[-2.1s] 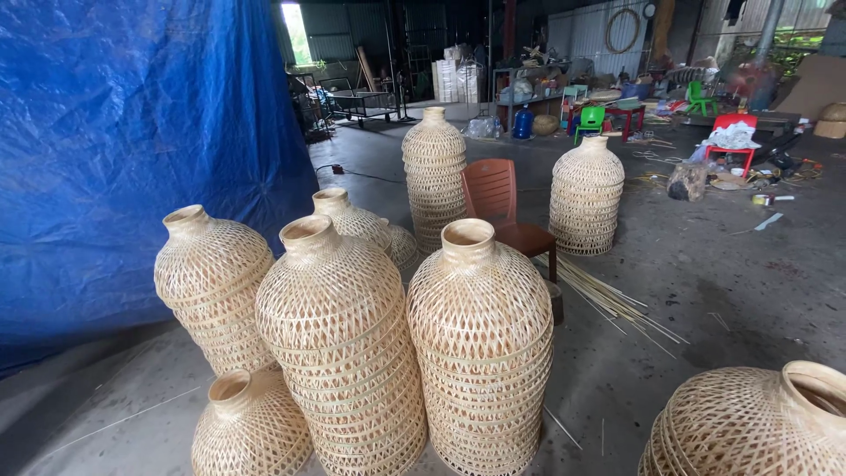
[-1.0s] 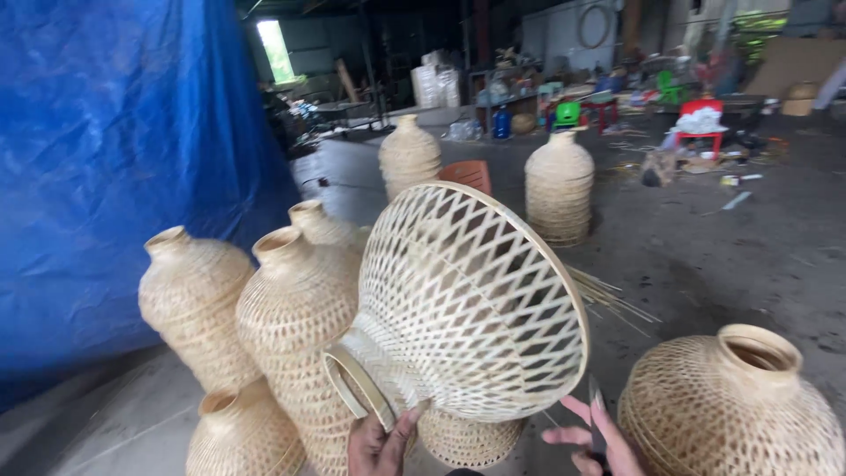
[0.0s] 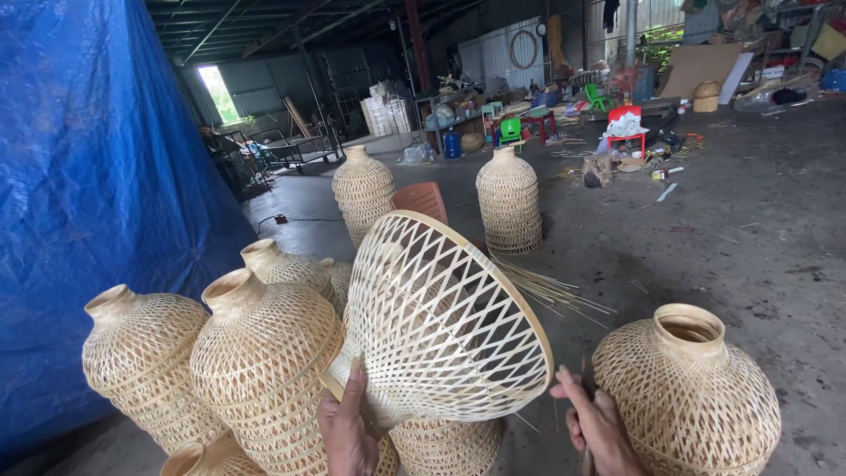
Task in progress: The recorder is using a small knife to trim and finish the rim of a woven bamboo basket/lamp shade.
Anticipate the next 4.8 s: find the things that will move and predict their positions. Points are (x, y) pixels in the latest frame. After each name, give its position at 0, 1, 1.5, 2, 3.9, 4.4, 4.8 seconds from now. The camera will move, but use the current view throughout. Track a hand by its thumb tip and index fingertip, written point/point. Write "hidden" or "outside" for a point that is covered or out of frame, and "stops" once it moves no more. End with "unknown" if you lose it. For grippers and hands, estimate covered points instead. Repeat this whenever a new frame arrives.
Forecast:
woven bamboo lampshade: (439, 327) (430, 312) (428, 309) (448, 338) (445, 344) (433, 353) (429, 365)
small knife: (586, 423) (580, 365) (584, 334) (574, 297) (598, 472) (580, 390) (557, 378)
left hand: (356, 376)/(363, 359) (355, 373)/(357, 363) (372, 382)/(374, 371) (404, 427)/(403, 412) (369, 375)/(375, 365) (352, 392)/(353, 388) (347, 402)/(352, 393)
right hand: (567, 375)/(558, 394) (539, 335)/(532, 319) (547, 300)/(544, 279) (516, 269)/(515, 247) (600, 441)/(585, 458) (552, 393)/(541, 349) (528, 374)/(514, 327)

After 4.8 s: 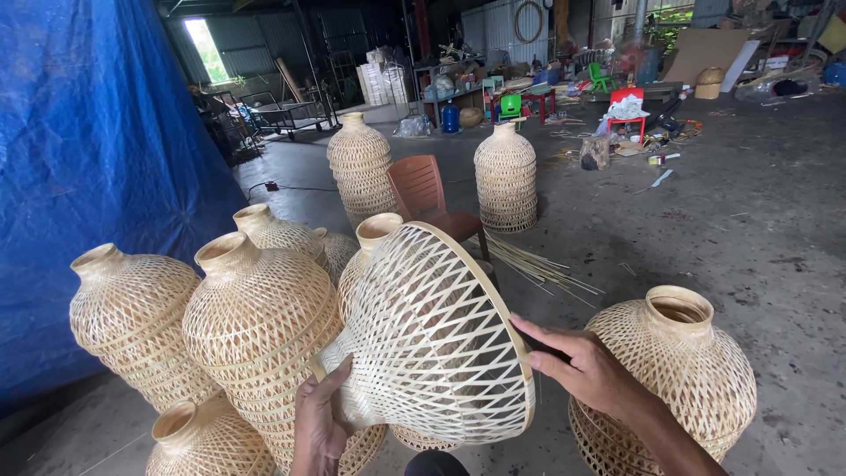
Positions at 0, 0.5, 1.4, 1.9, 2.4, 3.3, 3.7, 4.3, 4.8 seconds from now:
woven bamboo lampshade: (431, 337) (415, 324) (396, 336) (412, 335) (423, 325) (420, 334) (410, 324) (412, 330) (438, 331)
small knife: (562, 357) (569, 395) (582, 390) (589, 387) (567, 391) (556, 419) (546, 397) (571, 434) (573, 398)
left hand: (346, 369)/(351, 361) (359, 387)/(363, 377) (385, 418)/(373, 402) (337, 392)/(346, 393) (329, 338)/(343, 336) (331, 348)/(342, 337) (324, 352)/(339, 350) (319, 355)/(327, 346) (341, 345)/(349, 347)
right hand: (532, 351)/(521, 304) (532, 344)/(531, 300) (514, 345)/(516, 303) (548, 330)/(532, 310) (545, 360)/(501, 359) (531, 387)/(495, 393) (532, 370)/(512, 357) (554, 437)/(570, 437) (541, 364)/(518, 353)

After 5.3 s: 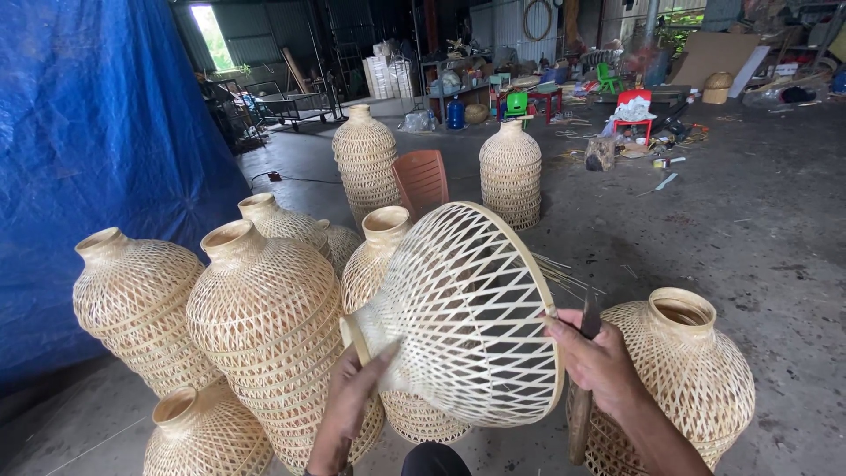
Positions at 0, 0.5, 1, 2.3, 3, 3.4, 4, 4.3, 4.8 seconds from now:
woven bamboo lampshade: (463, 317) (475, 325) (467, 320) (459, 312) (471, 294) (480, 317) (471, 299) (476, 308) (471, 310)
small knife: (583, 370) (597, 373) (598, 372) (598, 374) (603, 382) (615, 367) (600, 364) (607, 355) (595, 389)
left hand: (388, 351)/(395, 337) (390, 344)/(399, 350) (390, 350)/(400, 349) (391, 359)/(395, 369) (397, 323)/(397, 316) (404, 329)/(404, 312) (397, 328)/(395, 298) (403, 328)/(399, 300) (389, 312)/(392, 297)
right hand: (556, 327)/(543, 322) (559, 310)/(545, 308) (536, 319)/(544, 319) (543, 308)/(545, 319) (566, 333)/(558, 331) (578, 309)/(559, 316) (570, 325)/(557, 319) (570, 302)/(556, 299) (568, 352)/(551, 356)

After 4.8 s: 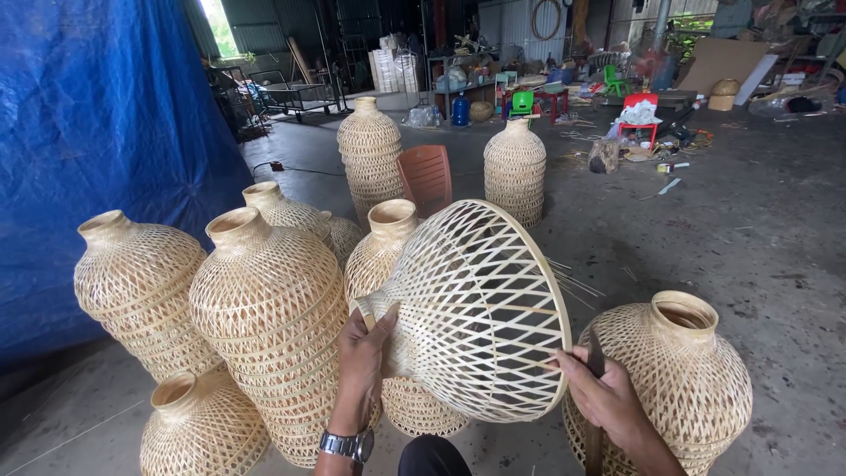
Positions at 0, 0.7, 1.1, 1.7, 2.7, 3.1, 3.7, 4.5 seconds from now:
woven bamboo lampshade: (473, 313) (473, 311) (470, 313) (469, 313) (461, 309) (460, 314) (471, 314) (485, 328)
small knife: (595, 397) (603, 352) (588, 346) (587, 356) (583, 359) (583, 360) (607, 389) (630, 378)
left hand: (391, 313)/(394, 297) (398, 334)/(399, 314) (396, 339)/(398, 317) (394, 346)/(393, 327) (395, 352)/(398, 338) (392, 351)/(393, 333) (389, 337)/(393, 325) (415, 348)/(409, 322)
right hand: (569, 359)/(551, 362) (565, 344)/(570, 315) (551, 347)/(561, 321) (537, 358)/(545, 321) (519, 360)/(522, 323) (519, 362)/(523, 328) (580, 377)/(567, 364) (598, 355)/(591, 342)

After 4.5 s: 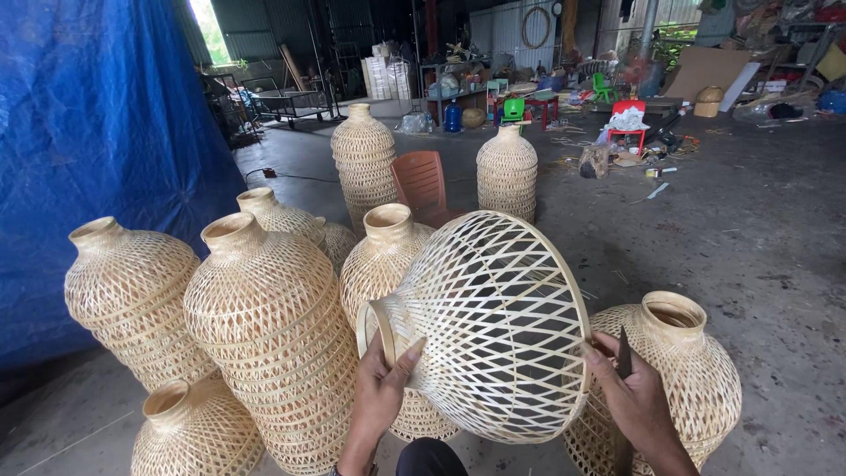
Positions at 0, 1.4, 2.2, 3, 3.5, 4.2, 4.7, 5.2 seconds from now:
woven bamboo lampshade: (482, 328) (478, 326) (486, 342) (499, 336) (492, 317) (516, 300) (528, 260) (516, 260)
small knife: (624, 377) (625, 365) (616, 398) (626, 391) (615, 407) (632, 359) (618, 376) (635, 346)
left hand: (414, 348)/(407, 322) (405, 351)/(400, 328) (418, 362)/(416, 341) (432, 362)/(417, 317) (415, 324)/(414, 304) (444, 298)/(440, 271) (450, 261)/(449, 241) (457, 267)/(455, 251)
right hand: (593, 354)/(585, 342) (585, 347)/(591, 321) (585, 358)/(569, 358) (593, 340)/(583, 351) (592, 364)/(567, 369) (613, 302)/(590, 319) (604, 338)/(590, 338) (615, 297)/(605, 296)

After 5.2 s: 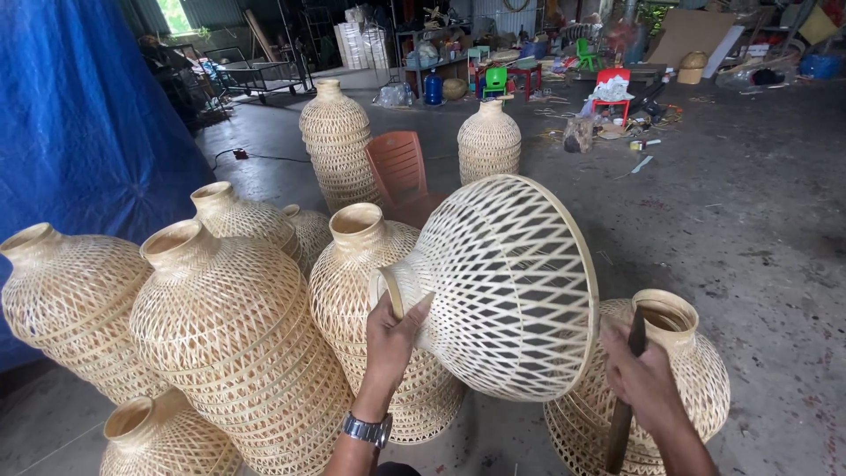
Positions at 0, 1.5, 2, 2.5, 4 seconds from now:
woven bamboo lampshade: (496, 288) (545, 291) (475, 303) (371, 318) (386, 316)
small knife: (629, 383) (706, 389) (618, 394) (544, 374) (552, 311)
left hand: (427, 303)/(425, 281) (458, 360)/(448, 313) (373, 360)/(369, 321) (281, 389)/(283, 375) (313, 425)/(314, 411)
right hand: (607, 328)/(594, 321) (679, 331)/(655, 329) (583, 360)/(571, 346) (504, 326)/(483, 323) (522, 309)/(513, 250)

